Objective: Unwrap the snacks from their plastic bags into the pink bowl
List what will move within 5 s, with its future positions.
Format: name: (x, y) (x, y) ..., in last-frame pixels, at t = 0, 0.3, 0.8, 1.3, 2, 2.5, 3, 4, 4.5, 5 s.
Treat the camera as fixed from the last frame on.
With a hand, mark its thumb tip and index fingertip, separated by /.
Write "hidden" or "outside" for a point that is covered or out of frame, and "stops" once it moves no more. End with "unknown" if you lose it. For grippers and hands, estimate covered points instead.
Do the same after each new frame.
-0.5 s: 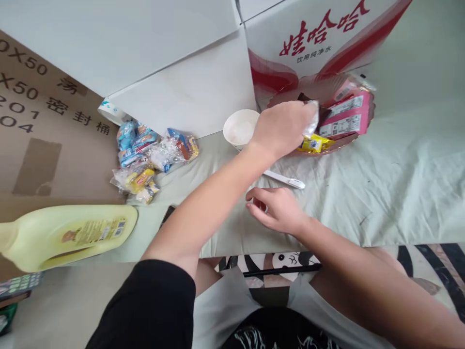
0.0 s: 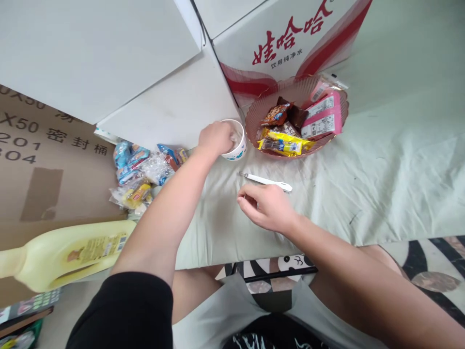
clear plastic wrap: (158, 168) (158, 168) (161, 169) (132, 172) (197, 205) (215, 203) (212, 199) (201, 200) (217, 205) (220, 203)
brown and blue snack packets: (169, 155) (169, 155) (165, 164) (141, 163) (210, 195) (217, 196) (217, 194) (205, 195) (221, 200) (223, 200)
white utility knife: (267, 181) (267, 181) (267, 181) (267, 181) (242, 186) (238, 201) (228, 212) (246, 188) (243, 199) (243, 199)
left hand: (227, 145)/(229, 139) (233, 139)/(233, 137) (177, 181)/(160, 160) (148, 169)/(142, 156) (188, 195)/(212, 188) (219, 206)/(216, 191) (220, 210)/(216, 188) (205, 206)/(201, 192) (218, 213)/(211, 197) (225, 215)/(215, 194)
right hand: (239, 199)/(241, 203) (246, 192)/(248, 198) (246, 195)/(248, 200) (247, 196)/(248, 201) (242, 193)/(239, 190) (234, 203)/(235, 197) (221, 211)/(232, 223) (251, 194)/(249, 184) (236, 213)/(230, 197) (237, 212)/(234, 197)

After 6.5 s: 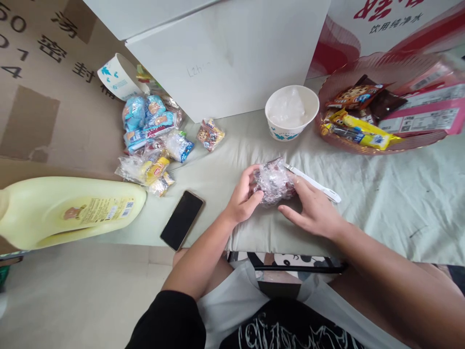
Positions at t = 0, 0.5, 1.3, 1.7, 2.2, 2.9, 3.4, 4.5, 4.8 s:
clear plastic wrap: (273, 182) (267, 189) (270, 188) (273, 182) (267, 183) (257, 215) (261, 226) (251, 224) (253, 218)
brown and blue snack packets: (272, 181) (268, 185) (271, 186) (270, 185) (271, 183) (269, 188) (267, 194) (265, 201) (274, 198)
left hand: (265, 191)/(260, 169) (260, 184)/(258, 187) (245, 176)/(243, 180) (240, 180)/(235, 167) (231, 192)/(233, 201) (256, 192)/(249, 175) (242, 198)/(249, 197) (242, 194)/(250, 197) (241, 193)/(242, 200)
right hand: (277, 205)/(278, 175) (287, 191)/(282, 186) (299, 190)/(295, 193) (335, 176)/(328, 169) (322, 182)/(320, 190) (291, 204)/(281, 205) (286, 204)/(275, 203) (279, 204)/(265, 189) (281, 208)/(270, 186)

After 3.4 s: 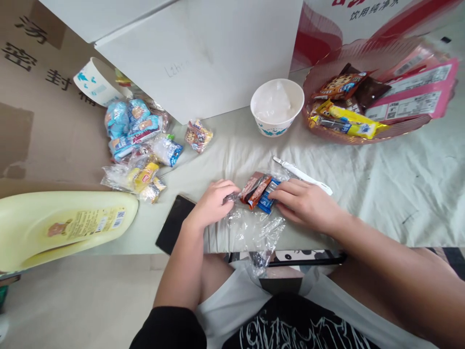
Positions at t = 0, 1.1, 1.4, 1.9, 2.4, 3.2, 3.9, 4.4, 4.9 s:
clear plastic wrap: (256, 225) (244, 225) (245, 219) (245, 224) (260, 209) (264, 196) (252, 190) (253, 178) (256, 187)
brown and blue snack packets: (260, 192) (259, 200) (267, 196) (272, 191) (295, 172) (373, 104) stops
left hand: (235, 199)/(243, 197) (233, 195)/(242, 197) (231, 195)/(233, 201) (235, 196)/(238, 198) (239, 192)/(234, 200) (236, 186)/(227, 194) (226, 172)/(224, 173) (258, 206)/(262, 201) (234, 191)/(235, 197)
right hand: (278, 201)/(268, 201) (272, 201)/(257, 188) (274, 205)/(261, 184) (269, 202)/(263, 182) (291, 190)/(284, 167) (323, 166)/(338, 122) (276, 203)/(269, 203) (277, 200)/(267, 197) (290, 184)/(285, 187)

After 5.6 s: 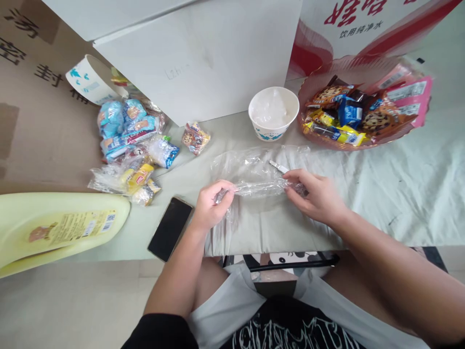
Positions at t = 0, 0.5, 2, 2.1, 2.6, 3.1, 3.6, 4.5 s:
clear plastic wrap: (256, 182) (259, 181) (256, 179) (258, 179) (255, 171) (270, 185) (267, 211) (257, 202)
left hand: (232, 192)/(235, 194) (243, 198)/(245, 202) (212, 174)/(209, 176) (215, 174)/(210, 174) (221, 178)/(212, 172) (253, 194)/(241, 204) (252, 210)/(264, 198) (249, 203)/(248, 204)
right hand: (288, 187)/(282, 180) (287, 189)/(279, 185) (303, 171)/(303, 160) (306, 170)/(304, 159) (291, 185)/(281, 188) (270, 197)/(265, 199) (277, 220)/(276, 222) (274, 203)/(271, 207)

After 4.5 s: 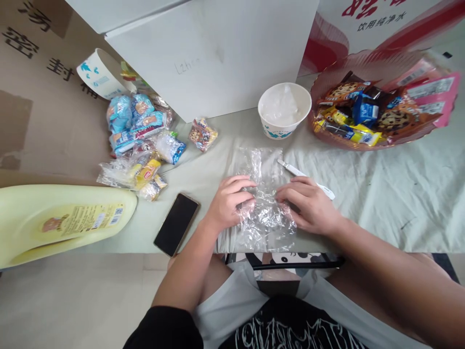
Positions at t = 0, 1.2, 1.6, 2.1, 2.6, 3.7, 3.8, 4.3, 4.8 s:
clear plastic wrap: (264, 201) (265, 204) (264, 204) (264, 203) (271, 207) (261, 183) (264, 183) (269, 189) (263, 189)
left hand: (256, 201)/(254, 203) (255, 199)/(254, 206) (256, 198)/(254, 207) (256, 198)/(253, 207) (262, 209)/(260, 210) (242, 183)/(241, 183) (248, 187)/(246, 186) (253, 197)/(257, 200) (253, 189)/(247, 171)
right hand: (282, 202)/(279, 205) (283, 202)/(279, 205) (281, 202)/(278, 205) (281, 204)/(278, 206) (279, 206)/(278, 208) (274, 213)/(270, 205) (281, 197)/(276, 200) (288, 196)/(278, 192) (276, 205)/(270, 199)

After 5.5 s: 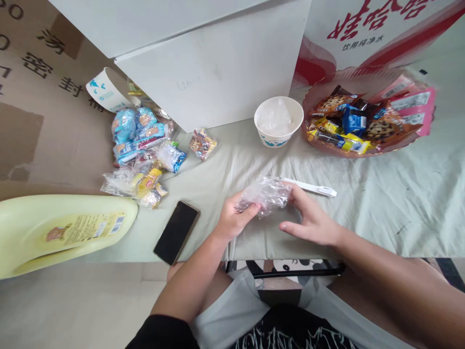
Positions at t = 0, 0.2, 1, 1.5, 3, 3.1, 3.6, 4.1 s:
clear plastic wrap: (265, 196) (272, 206) (257, 221) (265, 207) (277, 112) stops
white utility knife: (307, 186) (307, 186) (307, 186) (307, 186) (307, 186) (307, 186) (307, 186) (289, 178)
plastic-wrapped yellow and brown snack: (203, 144) (203, 144) (203, 144) (203, 144) (203, 144) (203, 144) (211, 148) (249, 179)
left hand: (260, 204)/(260, 202) (266, 213)/(264, 213) (241, 194)/(253, 215) (264, 226)/(262, 194) (264, 99)/(265, 93) (227, 118)/(226, 107) (214, 142)/(217, 142) (251, 189)/(237, 165)
right hand: (274, 224)/(270, 189) (273, 212)/(273, 216) (280, 218)/(265, 221) (275, 213)/(269, 200) (329, 170)/(318, 168) (326, 173)/(316, 171) (303, 181)/(297, 178) (292, 182)/(280, 176)

